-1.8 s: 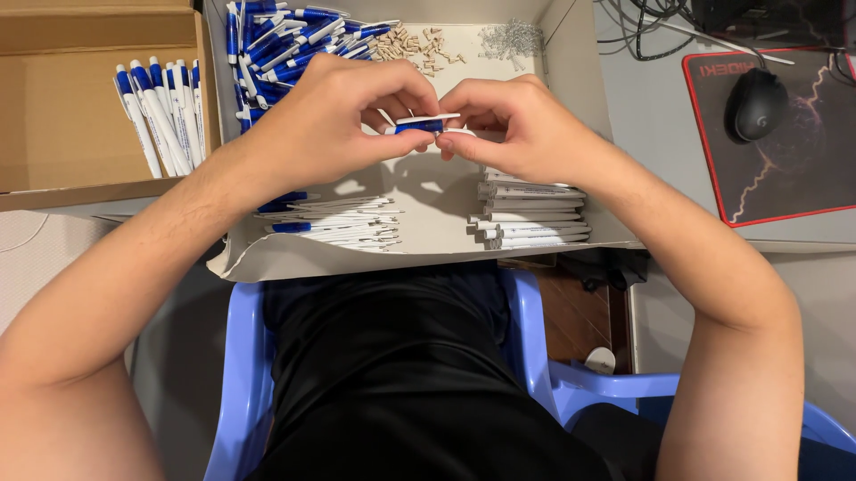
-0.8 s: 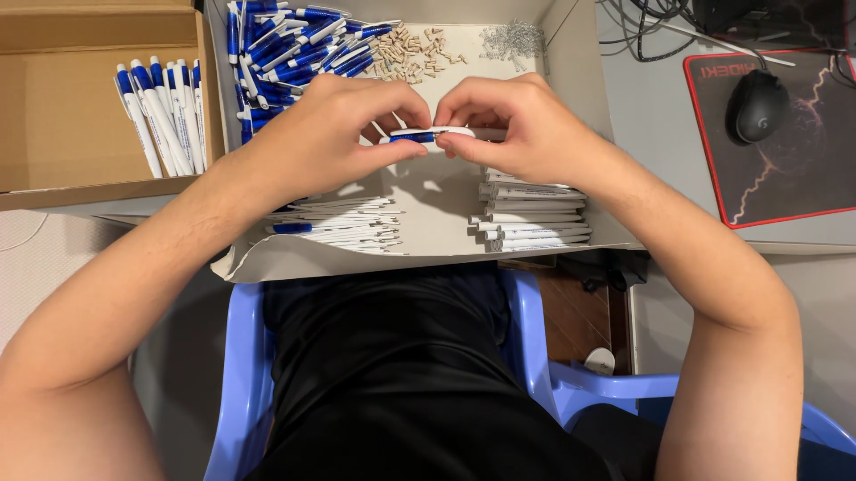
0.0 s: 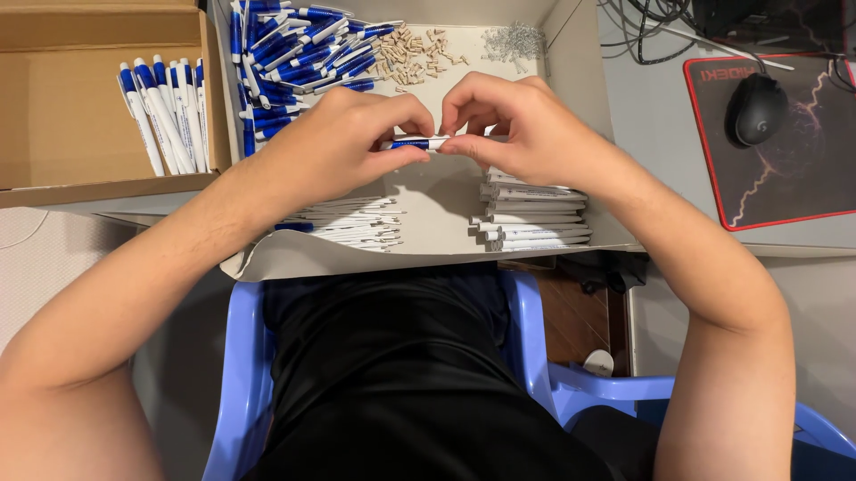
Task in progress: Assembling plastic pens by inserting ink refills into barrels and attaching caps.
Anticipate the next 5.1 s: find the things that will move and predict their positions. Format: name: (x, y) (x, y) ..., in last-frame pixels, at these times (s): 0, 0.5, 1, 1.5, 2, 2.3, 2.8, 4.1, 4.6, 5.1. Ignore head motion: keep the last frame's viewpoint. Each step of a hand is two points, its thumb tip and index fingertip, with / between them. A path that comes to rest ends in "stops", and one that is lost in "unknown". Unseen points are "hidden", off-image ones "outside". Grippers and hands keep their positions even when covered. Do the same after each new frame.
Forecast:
blue pen cap with white clip: (409, 142) (417, 134) (401, 141) (385, 147) (393, 153) (395, 155) (400, 162) stops
white pen barrel: (461, 142) (468, 142) (467, 122) (452, 143) (460, 147) (468, 149) (464, 156) (472, 160) stops
left hand: (423, 160)/(425, 139) (431, 147)/(432, 136) (401, 130)/(426, 124) (383, 159)/(396, 139) (395, 164)/(406, 145) (398, 165)/(410, 148) (402, 174)/(413, 153) stops
right hand: (442, 148)/(454, 130) (457, 147)/(456, 114) (501, 126)/(486, 119) (499, 144)/(484, 150) (503, 138)/(505, 166) (495, 157)/(482, 143) (499, 148)/(501, 176) (494, 165)/(490, 161) (495, 169)/(484, 159) (497, 155)/(507, 184)

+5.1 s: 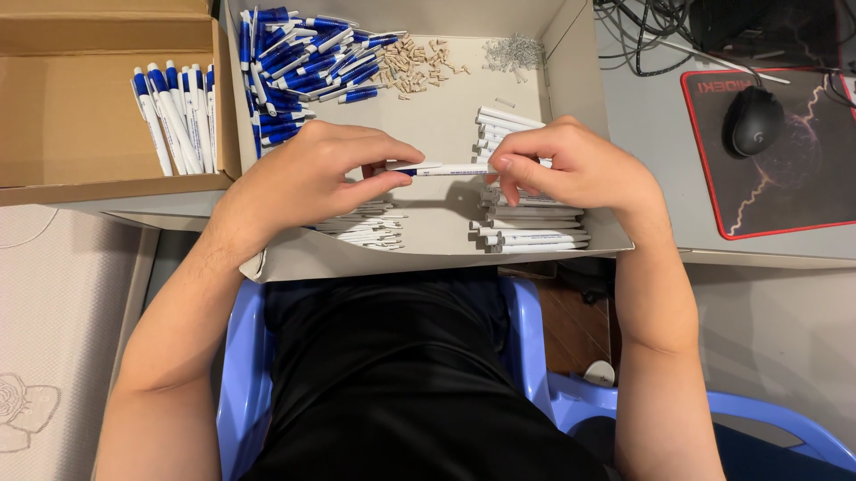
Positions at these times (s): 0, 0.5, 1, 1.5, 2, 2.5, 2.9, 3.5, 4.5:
blue pen cap with white clip: (404, 170) (404, 169) (403, 168) (404, 170) (401, 171) (401, 172) (398, 172) (399, 174) (117, 3)
white pen barrel: (468, 168) (473, 165) (472, 166) (465, 169) (470, 169) (471, 167) (469, 170) (466, 175) (143, 68)
left hand: (407, 181)/(420, 162) (406, 181)/(420, 162) (404, 174)/(420, 164) (405, 175)/(420, 165) (402, 178)/(418, 167) (405, 179)/(420, 170) (403, 178)/(418, 168) (407, 179)/(426, 169) (142, 24)/outside
right hand: (497, 162)/(506, 190) (492, 173)/(491, 169) (494, 178)/(483, 172) (496, 163)/(493, 190) (493, 169)/(484, 182) (495, 174)/(482, 177) (495, 183)/(483, 177) (504, 174)/(503, 200) (504, 163)/(505, 184)

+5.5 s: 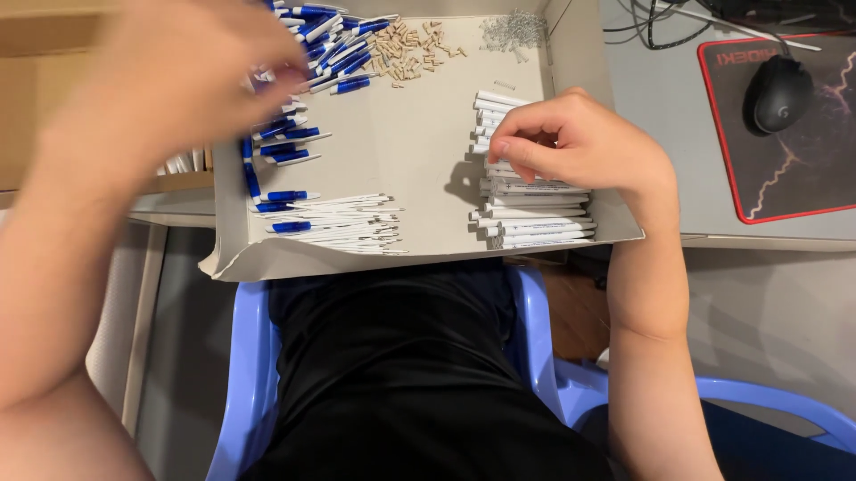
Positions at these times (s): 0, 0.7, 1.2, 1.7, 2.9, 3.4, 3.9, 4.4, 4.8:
thin white ink refill: hidden hidden (381, 181) (388, 177) (402, 139) stops
small metal spring: (504, 84) (504, 84) hidden hidden (425, 128) (422, 131) (410, 138) (414, 134) (417, 139)
left hand: (299, 108)/(298, 119) (334, 203)/(330, 203) (354, 180)/(343, 186) (361, 173)/(354, 180) (378, 147)/(376, 150) stops
right hand: (497, 148)/(502, 169) (502, 142)/(499, 164) (515, 28)/(514, 43) (509, 83)/(512, 93) (450, 127)/(443, 127) (449, 130)/(442, 129) (434, 137)/(433, 141) (490, 65)/(486, 81) (512, 98)/(508, 105)

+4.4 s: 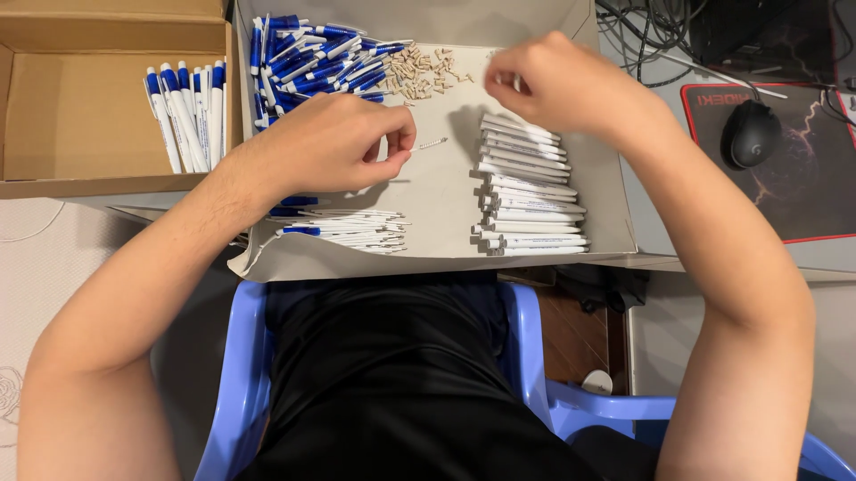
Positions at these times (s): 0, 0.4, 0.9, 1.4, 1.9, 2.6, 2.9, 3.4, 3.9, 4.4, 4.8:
thin white ink refill: (417, 148) (419, 152) (419, 152) (418, 151) (416, 152) (408, 138) (407, 136) (410, 137) (413, 138) (447, 128) hidden
white pen barrel: (519, 126) (517, 127) (517, 112) (504, 113) (497, 135) (497, 132) (496, 134) (494, 135) (483, 151) (475, 154) (488, 133)
left hand: (394, 155)/(396, 156) (396, 157)/(398, 157) (395, 158)/(398, 158) (398, 154)/(400, 155) (396, 155)/(401, 154) (399, 139)/(399, 141) (401, 136)/(400, 139) (407, 136)/(404, 138) (420, 141)/(420, 137) (412, 146)/(433, 110) (391, 104)/(388, 103)
right hand: (501, 88)/(495, 101) (517, 120)/(512, 125) (519, 112)/(517, 116) (505, 123)/(499, 112) (498, 146)/(492, 135) (495, 139)/(483, 136) (491, 136)/(467, 126) (488, 138)/(463, 131) (473, 150)/(450, 146) (474, 153)/(463, 145) (484, 128)/(483, 119)

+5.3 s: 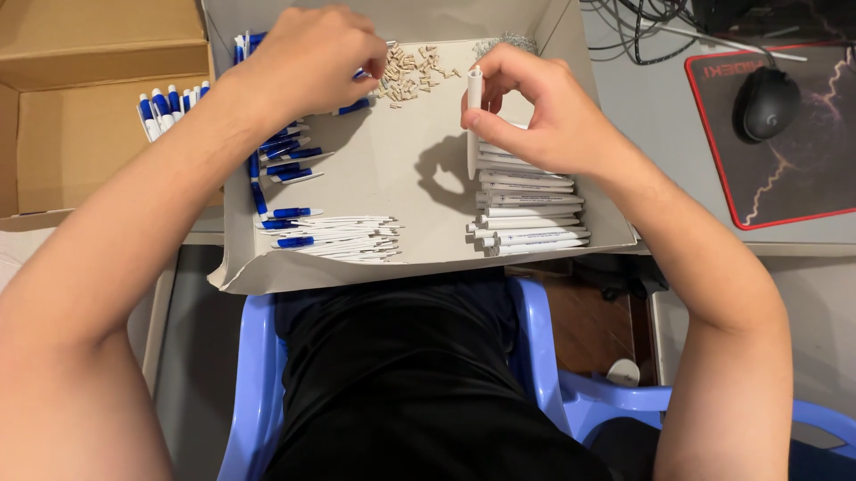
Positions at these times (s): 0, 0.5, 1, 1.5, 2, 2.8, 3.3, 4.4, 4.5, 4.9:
small beige plastic plunger: hidden hidden hidden (444, 67) (464, 74) (462, 83) hidden (454, 87) stops
left hand: (363, 72)/(365, 81) (391, 100)/(390, 107) (392, 103)/(387, 113) (439, 65)/(443, 66) (460, 68)/(457, 76) (462, 80)/(456, 82) (460, 81)/(460, 90) (311, 134)/(303, 141) (298, 148)/(293, 153) (295, 177)/(293, 176)
right hand: (468, 116)/(475, 107) (468, 119)/(471, 111) (467, 126)/(470, 121) (467, 127)/(470, 118) (465, 129)/(470, 119) (467, 129)/(466, 122) (466, 123)/(462, 115) (465, 125)/(468, 120) stops

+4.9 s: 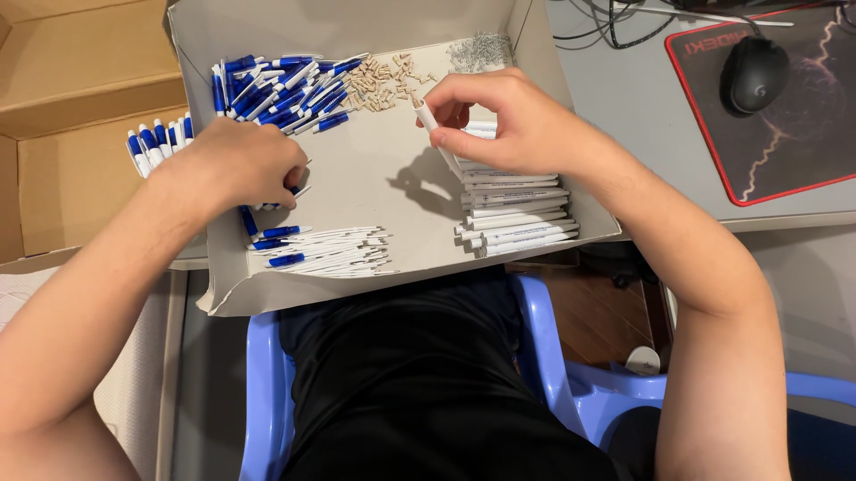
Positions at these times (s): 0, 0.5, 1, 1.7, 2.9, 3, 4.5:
white pen barrel: (440, 139) (443, 136) (443, 149) (443, 149) (442, 147) (439, 148) (456, 154)
small beige plastic plunger: (415, 99) (402, 111) (395, 140) (395, 144) hidden hidden hidden
blue pen cap with white clip: hidden (323, 136) (366, 139) (370, 140) (388, 153) (387, 155) (404, 165)
left hand: (279, 197)/(278, 196) (318, 144)/(318, 132) (367, 140)/(366, 129) (364, 135)/(364, 133) (394, 160)/(386, 148) (398, 164)/(385, 149) (132, 317)/(108, 313)
right hand: (433, 134)/(434, 129) (433, 137)/(427, 131) (433, 152)/(418, 152) (433, 154)/(417, 157) (426, 154)/(416, 154) (426, 154)/(415, 154) (424, 165)/(409, 165)

